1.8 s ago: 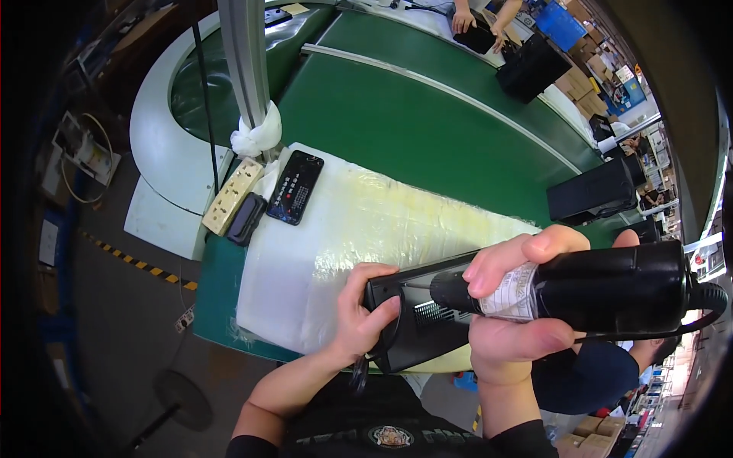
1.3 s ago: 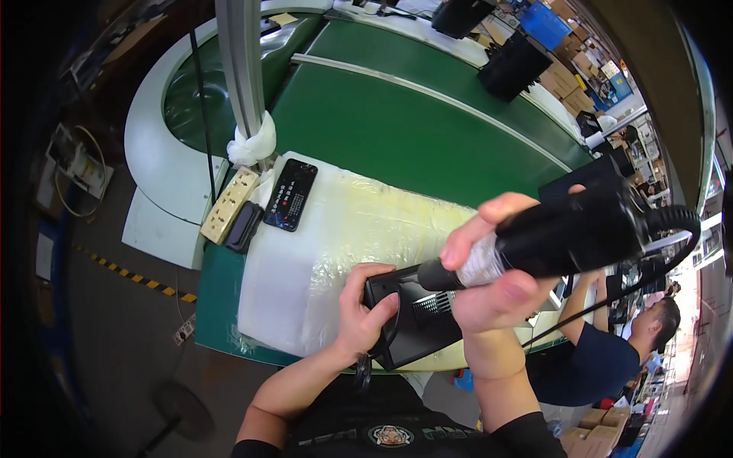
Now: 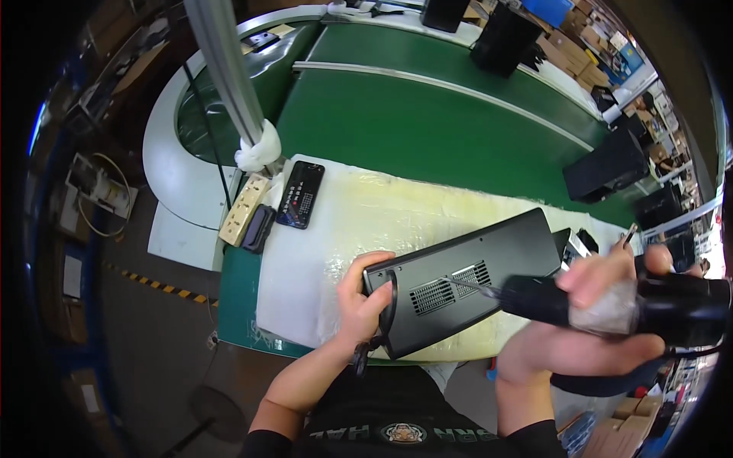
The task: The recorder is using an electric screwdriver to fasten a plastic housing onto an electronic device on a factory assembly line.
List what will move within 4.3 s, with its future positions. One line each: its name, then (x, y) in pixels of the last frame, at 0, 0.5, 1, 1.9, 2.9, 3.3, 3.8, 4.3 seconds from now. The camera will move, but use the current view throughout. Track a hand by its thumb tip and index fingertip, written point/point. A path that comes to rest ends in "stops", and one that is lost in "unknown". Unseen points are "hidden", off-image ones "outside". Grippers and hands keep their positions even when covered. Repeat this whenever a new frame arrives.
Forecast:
black electric screwdriver: (613, 307) (545, 253) (483, 225) (559, 331) (481, 317) (510, 258) (519, 266) (519, 266)
black plastic device housing with cord: (460, 284) (445, 298) (434, 301) (457, 248) (510, 116) (526, 133) stops
left hand: (388, 286)/(386, 257) (402, 287)/(396, 260) (404, 285)/(396, 259) (407, 310)/(400, 264) (490, 89)/(501, 90) (418, 214)/(422, 208) (430, 260)/(433, 258) (443, 257)/(445, 257)
right hand: (660, 348)/(671, 246) (550, 322)/(580, 148) (431, 295)/(511, 134) (570, 327)/(576, 308) (474, 299)/(476, 288) (485, 241)/(504, 227) (455, 371)/(464, 356) (451, 430)/(447, 432)

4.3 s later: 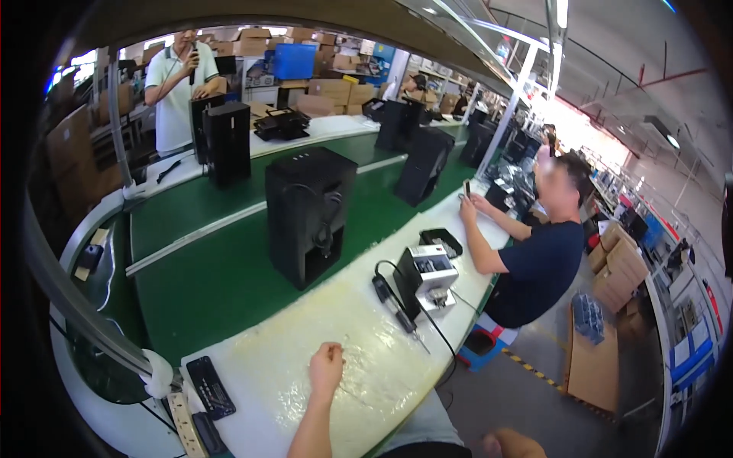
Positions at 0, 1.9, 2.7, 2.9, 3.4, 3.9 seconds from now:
left hand: (337, 349)/(339, 347) (327, 394)/(329, 387) outside/(327, 457) outside outside outside
right hand: (485, 432)/(486, 434) outside (439, 429)/(438, 434) (433, 439)/(432, 443) (420, 447)/(422, 449) (402, 438)/(400, 440)

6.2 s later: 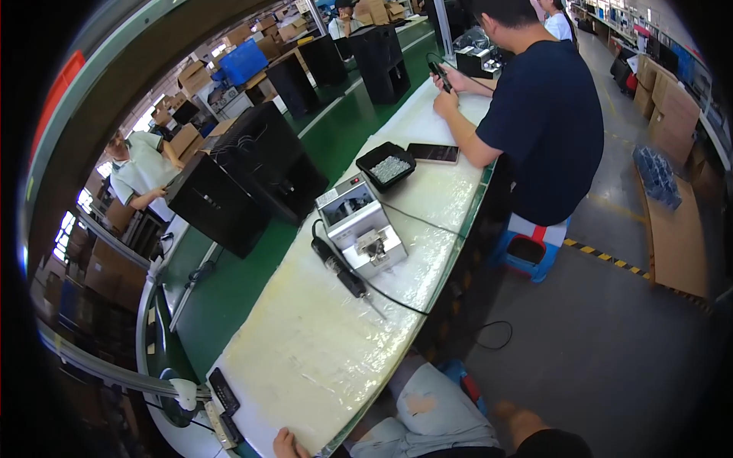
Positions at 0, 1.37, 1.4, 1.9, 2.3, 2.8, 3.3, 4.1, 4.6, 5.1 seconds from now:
left hand: (298, 443)/(292, 433) (324, 352)/(319, 340) (323, 353)/(318, 341) (323, 351)/(318, 340) (324, 352)/(320, 342) (323, 352)/(318, 341) (324, 351)/(319, 339) (329, 348)/(328, 345) (278, 350)/(276, 344) (291, 354)/(292, 347)
right hand: (492, 409)/(493, 409) (291, 322)/(289, 321) (291, 322)/(288, 321) (290, 325)/(288, 322) (292, 325)/(290, 324) (292, 324)/(290, 323) (293, 323)/(291, 323) (308, 314)/(305, 316) (296, 323)/(295, 324) (292, 329)/(291, 326)

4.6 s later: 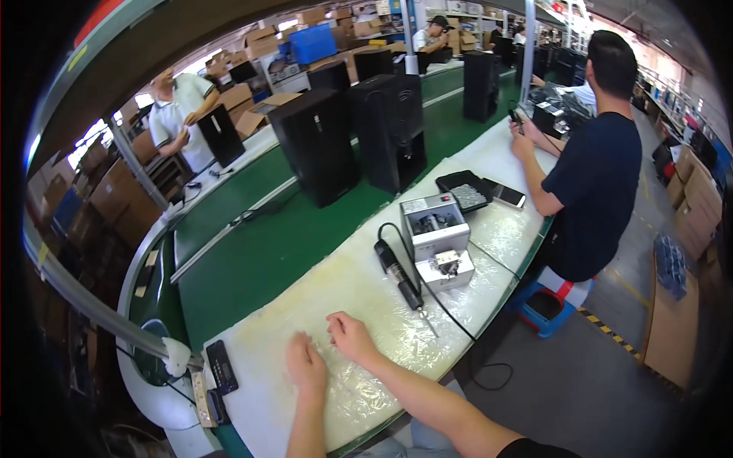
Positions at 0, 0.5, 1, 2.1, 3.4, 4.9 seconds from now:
left hand: (308, 344)/(308, 337) (315, 349)/(316, 342) (311, 345)/(313, 340) (314, 345)/(314, 337) (327, 342)/(328, 338) (308, 356)/(312, 352)
right hand: (334, 320)/(330, 320) (327, 325)/(324, 322) (330, 339)/(329, 336) (501, 344)/(492, 344) (483, 404)/(477, 409) (450, 417)/(455, 418)

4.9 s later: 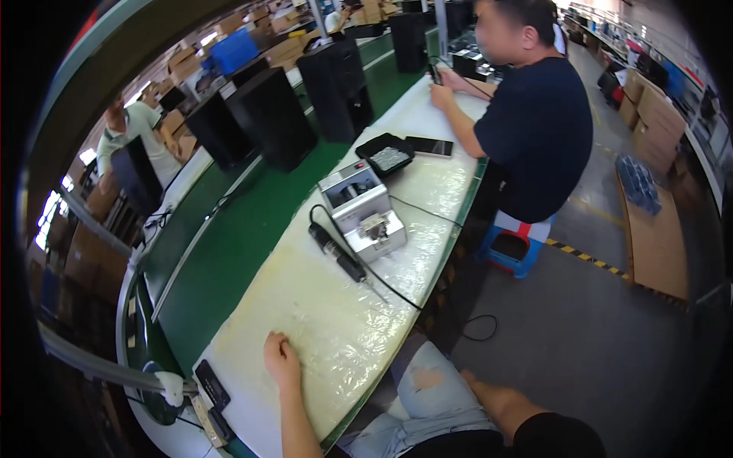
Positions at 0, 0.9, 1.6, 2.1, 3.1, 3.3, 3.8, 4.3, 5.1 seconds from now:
black electric screwdriver: (337, 252) (337, 252) (337, 252) (337, 252) (337, 252) (337, 252) (337, 252) (353, 258) (393, 173)
black plastic device housing with cord: (137, 177) (137, 177) (137, 177) (179, 239) (163, 292) (159, 325) (270, 408) (279, 405) (281, 404)
left hand: (283, 346)/(286, 340) (283, 340)/(286, 337) (165, 252)/(166, 233) (139, 222)/(126, 222) (107, 293)/(122, 303) (102, 375)/(117, 361) (236, 453)/(255, 448) (206, 397)/(214, 399) (298, 357)/(273, 322)
right hand: (449, 377)/(455, 377) (341, 368)/(334, 357) (276, 328)/(276, 328) (276, 333)/(279, 331) (291, 314)/(290, 312) (303, 297)/(298, 297) (356, 318)/(346, 323) (346, 261)/(349, 240) (379, 172)/(393, 143)

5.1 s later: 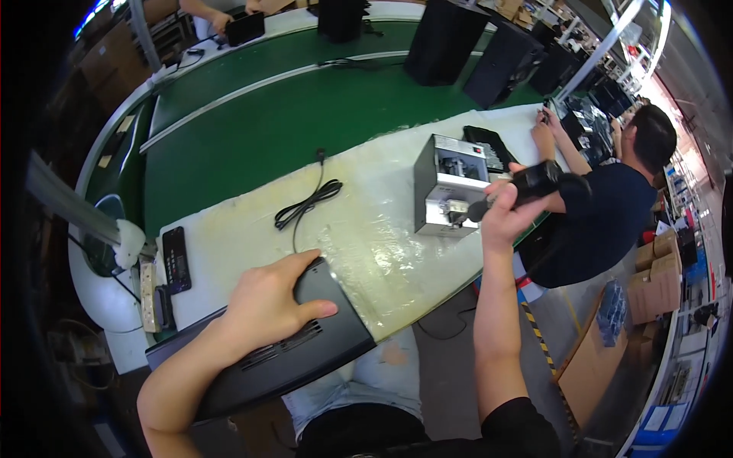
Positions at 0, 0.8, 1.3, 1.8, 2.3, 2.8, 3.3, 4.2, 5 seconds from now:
black electric screwdriver: (515, 191) (331, 206) (333, 168) (525, 191) (532, 231) (76, 306) (89, 293) (73, 284) (522, 184)
black plastic device housing with cord: (269, 341) (271, 352) (275, 342) (270, 332) (260, 333) (256, 343) (252, 347) (256, 334) (256, 328)
left hand: (333, 309)/(314, 252) (345, 303)/(323, 265) (348, 307)/(322, 275) (329, 302)/(313, 245) (253, 329)/(230, 292) (232, 337)/(211, 313) (234, 345)/(208, 322) (212, 334)/(199, 304) (111, 270)/(137, 288)
right hand: (510, 184)/(535, 171) (314, 220)/(390, 76) (288, 222)/(361, 125) (512, 184)/(550, 174) (551, 225)/(555, 178) (89, 300)/(77, 203) (105, 317)/(90, 205) (97, 313)/(76, 213) (521, 177)/(542, 157)

